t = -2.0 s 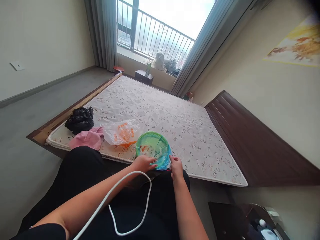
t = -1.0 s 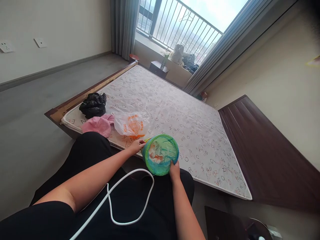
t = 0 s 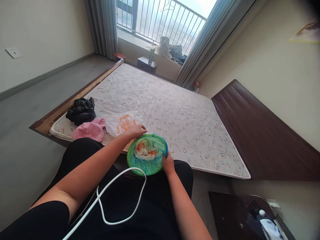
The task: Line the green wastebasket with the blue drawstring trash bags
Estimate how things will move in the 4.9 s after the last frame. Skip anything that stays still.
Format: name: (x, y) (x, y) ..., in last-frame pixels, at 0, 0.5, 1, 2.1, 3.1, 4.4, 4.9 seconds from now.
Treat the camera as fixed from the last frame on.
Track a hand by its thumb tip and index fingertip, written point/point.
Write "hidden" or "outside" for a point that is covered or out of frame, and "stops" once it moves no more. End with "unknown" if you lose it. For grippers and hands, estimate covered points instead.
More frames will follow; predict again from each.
green plastic wastebasket: (147, 155) (153, 154) (152, 155) (157, 156) (160, 158) (161, 152) (167, 145)
blue drawstring trash bag: (147, 154) (152, 153) (149, 154) (152, 154) (155, 156) (156, 152) (162, 145)
left hand: (147, 133)/(145, 131) (149, 138)/(151, 138) (148, 134)/(143, 137) (151, 139)/(146, 140) (153, 142)/(149, 143) (151, 141)/(149, 142) (148, 138)/(146, 136)
right hand: (162, 153)/(163, 152) (165, 153)/(165, 152) (165, 153)/(164, 153) (169, 153)/(169, 146) (163, 141)/(161, 142) (168, 138)/(166, 137) (173, 148)/(176, 146)

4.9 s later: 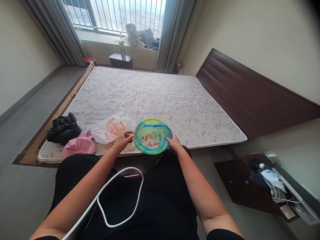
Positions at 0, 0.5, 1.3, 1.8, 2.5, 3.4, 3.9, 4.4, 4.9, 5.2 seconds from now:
blue drawstring trash bag: (153, 138) (155, 137) (156, 134) (158, 137) (156, 134) (159, 136) (156, 135) (157, 139) (158, 142) (158, 143)
left hand: (136, 136)/(134, 134) (140, 134)/(141, 133) (130, 118)/(125, 105) (156, 130)/(157, 114) (133, 133)/(130, 131) (139, 136)/(138, 136) (131, 121)/(130, 110) (155, 128)/(150, 125) (161, 136)/(159, 137) (161, 136)/(159, 140)
right hand: (165, 137)/(168, 134) (166, 137)/(168, 137) (184, 127)/(187, 122) (170, 123)/(166, 120) (186, 107)/(183, 105) (183, 138)/(184, 136) (193, 132)/(192, 133) (164, 128)/(159, 127) (156, 132)/(156, 132) (154, 133)/(153, 130)

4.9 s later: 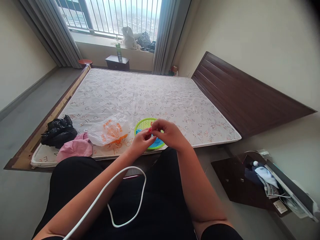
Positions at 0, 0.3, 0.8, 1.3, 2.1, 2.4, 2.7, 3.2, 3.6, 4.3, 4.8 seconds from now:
left hand: (158, 137)/(155, 137) (157, 136)/(155, 140) (157, 139)/(159, 144) (157, 138)/(157, 141) (154, 133)/(152, 135) (152, 136)/(149, 137) (154, 141)/(155, 143) (154, 142)/(155, 145) (154, 142)/(154, 143) (140, 142)/(137, 144) (137, 140)/(133, 142)
right hand: (152, 132)/(152, 132) (150, 133)/(149, 130) (151, 130)/(149, 126) (156, 131)/(153, 131) (151, 141)/(147, 140) (155, 137)/(150, 135) (153, 131)/(148, 129) (151, 135)/(149, 133) (151, 132)/(151, 134) (173, 128)/(176, 131) (173, 132)/(176, 131)

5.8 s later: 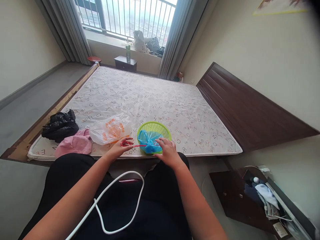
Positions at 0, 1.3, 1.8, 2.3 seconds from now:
blue drawstring trash bag: (150, 141) (125, 106) (120, 129) (125, 129)
left hand: (135, 146)/(134, 140) (109, 134)/(105, 129) unknown
right hand: (157, 152)/(156, 140) (138, 101)/(139, 102) (122, 147)/(121, 145) (144, 158)/(139, 156)

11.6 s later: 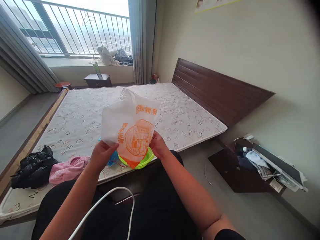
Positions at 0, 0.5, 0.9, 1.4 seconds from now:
white plastic bag with orange print: (131, 129) (136, 131) (137, 135) (141, 144)
left hand: (119, 143)/(118, 137) (120, 146)/(115, 140) (122, 145)/(118, 137) (127, 155)/(129, 154)
right hand: (146, 138)/(148, 130) (155, 137)/(158, 131) (151, 142)/(152, 139) (153, 147)/(151, 147)

